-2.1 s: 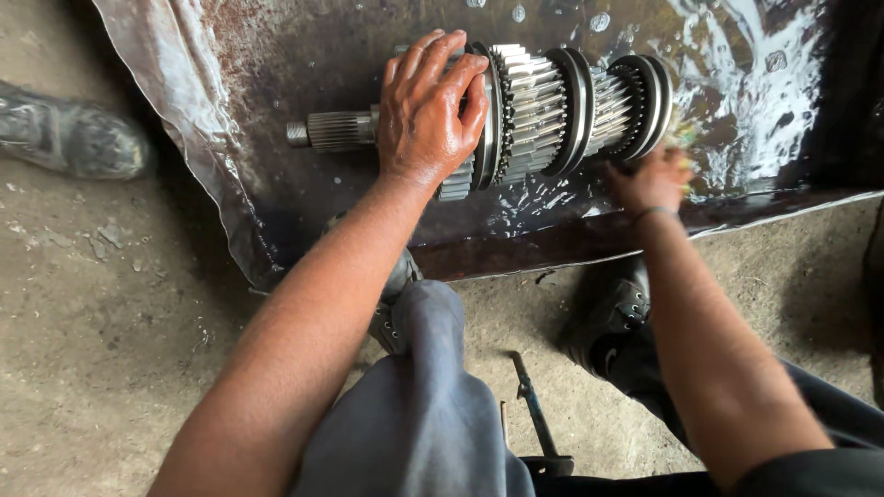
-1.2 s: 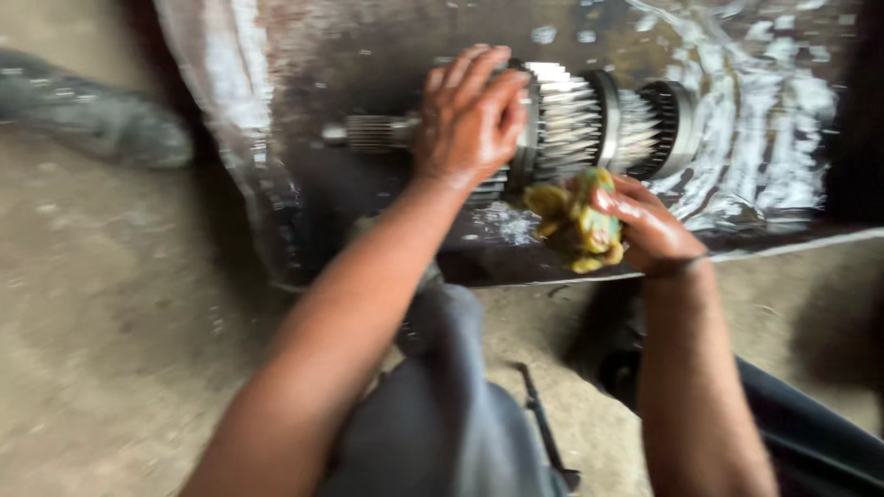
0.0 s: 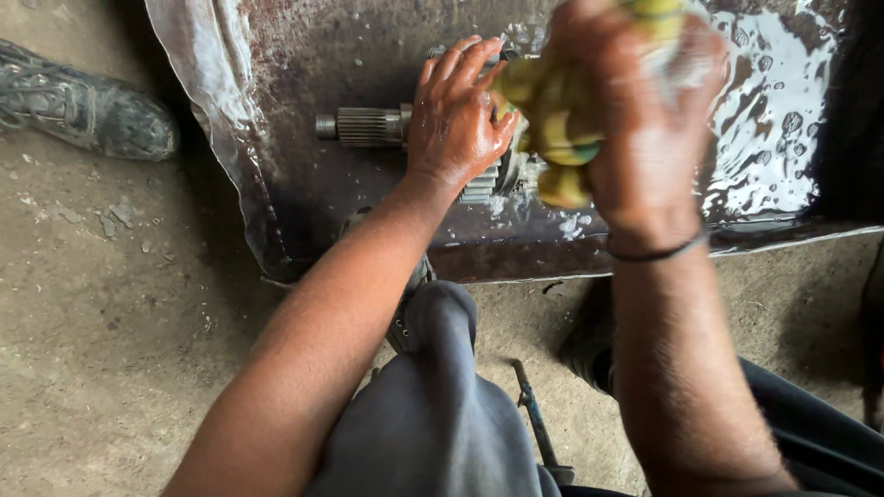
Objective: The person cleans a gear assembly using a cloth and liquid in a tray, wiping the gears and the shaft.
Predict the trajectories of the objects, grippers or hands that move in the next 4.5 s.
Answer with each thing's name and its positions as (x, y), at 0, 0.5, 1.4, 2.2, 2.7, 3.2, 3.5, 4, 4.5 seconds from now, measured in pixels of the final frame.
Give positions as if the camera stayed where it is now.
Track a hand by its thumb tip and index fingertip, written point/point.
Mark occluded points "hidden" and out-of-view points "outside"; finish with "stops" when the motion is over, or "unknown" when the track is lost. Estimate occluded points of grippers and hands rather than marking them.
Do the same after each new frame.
yellow and green cloth: (573, 104) (527, 100) (573, 138) (544, 225) (530, 230) (530, 230) (530, 230) (530, 230) (542, 197)
left hand: (507, 114)/(503, 78) (486, 88)/(488, 60) (485, 89)/(486, 62) (475, 118)/(484, 93) (482, 151)/(479, 103) (478, 172)/(478, 95) (470, 179)/(465, 106) (483, 144)/(465, 76) (490, 104)/(466, 47)
right hand: (589, 44)/(584, 32) (516, 104)/(533, 77) (551, 163)/(574, 141) (547, 223)/(576, 208) outside outside outside (779, 145)/(797, 123) (503, 227)/(547, 192)

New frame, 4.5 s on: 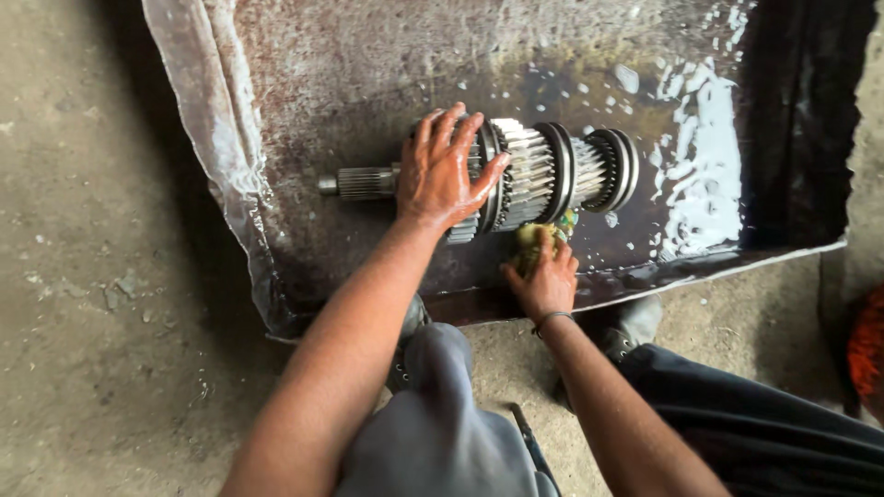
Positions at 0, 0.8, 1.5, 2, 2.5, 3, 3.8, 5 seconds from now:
yellow and green cloth: (540, 239) (532, 243) (527, 263) (522, 170) (487, 148) (559, 152) (635, 199) (526, 258)
left hand: (502, 158)/(476, 115) (484, 160)/(475, 116) (479, 153)/(469, 113) (475, 148)/(469, 107) (478, 160)/(473, 109) (470, 149)/(466, 109) (469, 147)/(464, 109) (459, 155)/(456, 119)
right hand: (512, 268)/(547, 232) (535, 251)/(549, 228) (545, 247)/(531, 231) (504, 161)/(509, 121) (477, 178)/(485, 136) (550, 176)/(555, 144) (649, 202)/(662, 193) (536, 255)/(531, 240)

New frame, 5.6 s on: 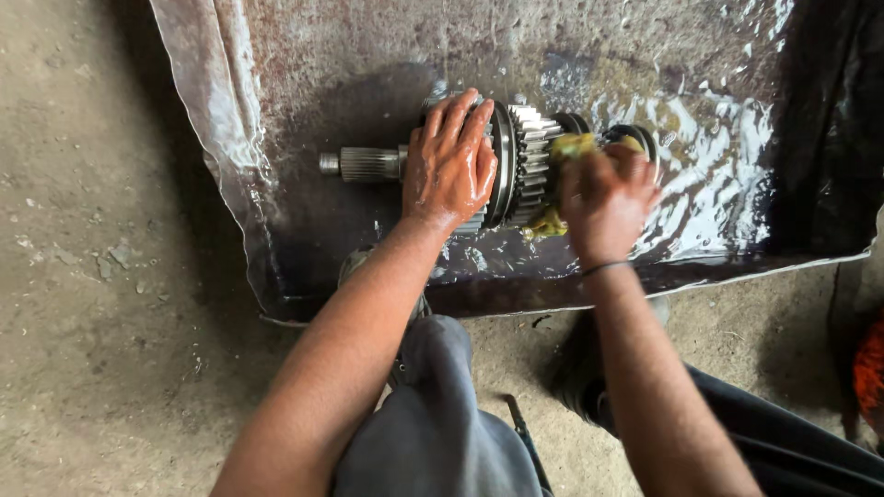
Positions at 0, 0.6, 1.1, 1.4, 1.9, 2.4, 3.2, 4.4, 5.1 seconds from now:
yellow and green cloth: (566, 168) (564, 182) (553, 197) (546, 205) (561, 192) (546, 202) (541, 242) (516, 266) (546, 171)
right hand: (567, 165)/(582, 160) (563, 193)/(577, 166) (561, 200)/(571, 175) (553, 210)/(562, 186) (561, 209)/(573, 187) (545, 214)/(563, 179) (559, 235)/(586, 221) (526, 265)/(522, 245) (530, 186)/(543, 129)

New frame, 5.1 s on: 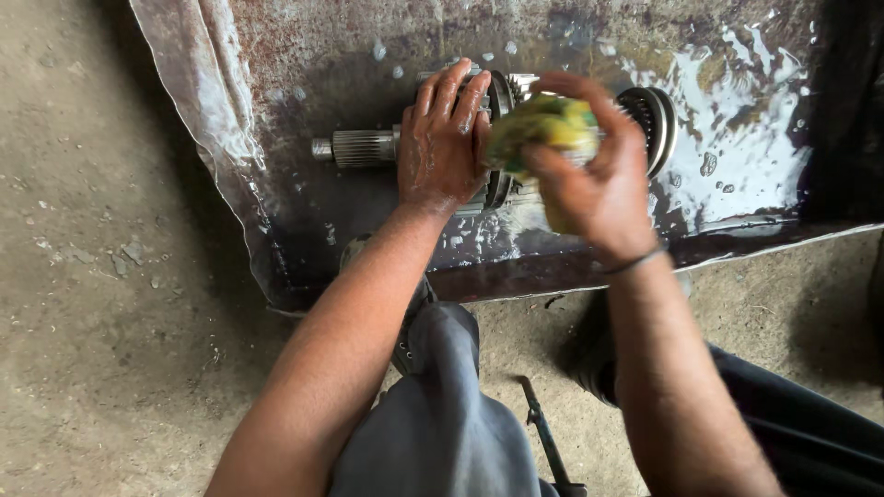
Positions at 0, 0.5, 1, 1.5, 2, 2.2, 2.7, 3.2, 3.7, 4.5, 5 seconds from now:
yellow and green cloth: (546, 142) (616, 114) (595, 125) (614, 134) (602, 92) (629, 111) (595, 197) (613, 200) (611, 223) (611, 223) (600, 224)
left hand: (481, 116)/(481, 74) (478, 117)/(479, 77) (478, 122)/(482, 82) (478, 123)/(481, 81) (476, 125)/(480, 83) (476, 122)/(480, 81) (476, 121)/(480, 79) (480, 118)/(483, 76) (475, 141)/(480, 104) (485, 136)/(488, 98) (481, 137)/(485, 98)
right hand: (532, 160)/(544, 98) (606, 134)/(633, 115) (584, 151)/(597, 123) (606, 141)/(627, 129) (616, 94)/(610, 77) (624, 142)/(631, 116) (591, 207)/(611, 191) (565, 221)/(588, 200) (702, 143)/(692, 145) (667, 174)/(688, 173) (603, 229)/(627, 207)

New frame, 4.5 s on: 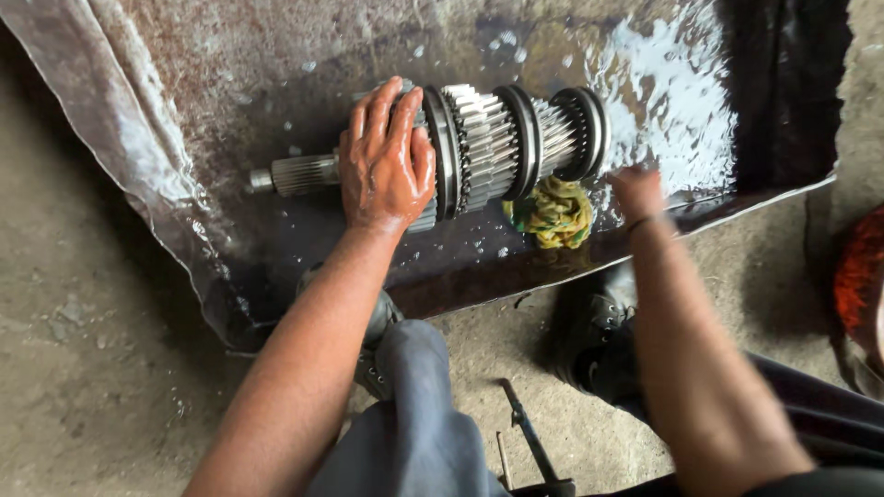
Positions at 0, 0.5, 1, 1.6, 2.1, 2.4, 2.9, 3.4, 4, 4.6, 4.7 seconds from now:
yellow and green cloth: (554, 213) (547, 211) (618, 108) (626, 118) (611, 88) (600, 79) (623, 147) (577, 84) (605, 140) (497, 217) (531, 207)
right hand: (607, 156)/(626, 154) (552, 215)/(573, 192) (624, 107)/(629, 96) (618, 131)/(635, 119) (602, 102)/(621, 86) (599, 90)/(624, 72) (610, 156)/(637, 150) (591, 108)/(599, 79) (578, 181)/(620, 174) (494, 235)/(513, 214) (509, 227)/(538, 203)

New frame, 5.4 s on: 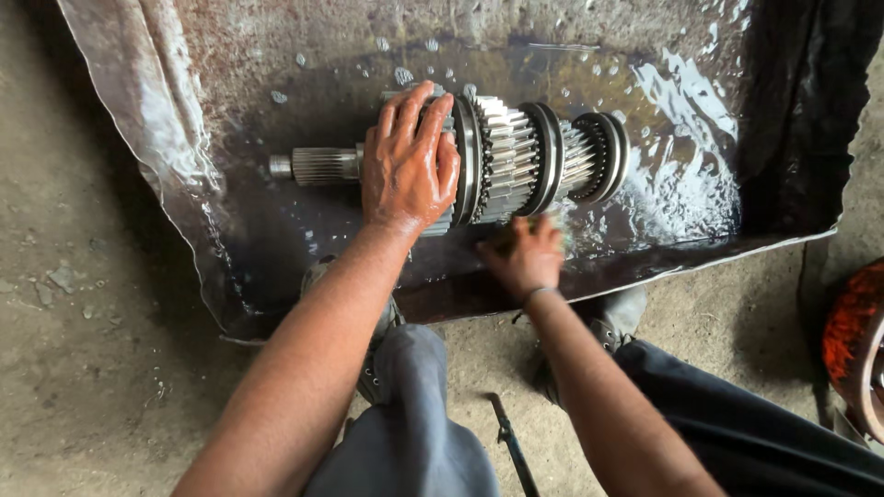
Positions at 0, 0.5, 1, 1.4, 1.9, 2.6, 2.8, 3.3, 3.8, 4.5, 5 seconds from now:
yellow and green cloth: (541, 235) (524, 237) (492, 149) (495, 112) (519, 129) (539, 132) (518, 210) (557, 225) (505, 237) (529, 148) (524, 116)
left hand: (444, 138)/(445, 97) (439, 139)/(437, 97) (442, 134)/(436, 99) (448, 158)/(440, 93) (437, 134)/(436, 94) stops
right hand: (491, 248)/(521, 217) (529, 227)/(520, 215) (490, 138)/(491, 99) (485, 89)/(484, 88) (527, 127)/(546, 110) (515, 165)/(524, 137) (501, 238)/(507, 213) (518, 229)/(561, 210) (501, 252)/(508, 223) (525, 158)/(531, 124) (528, 131)/(536, 102)

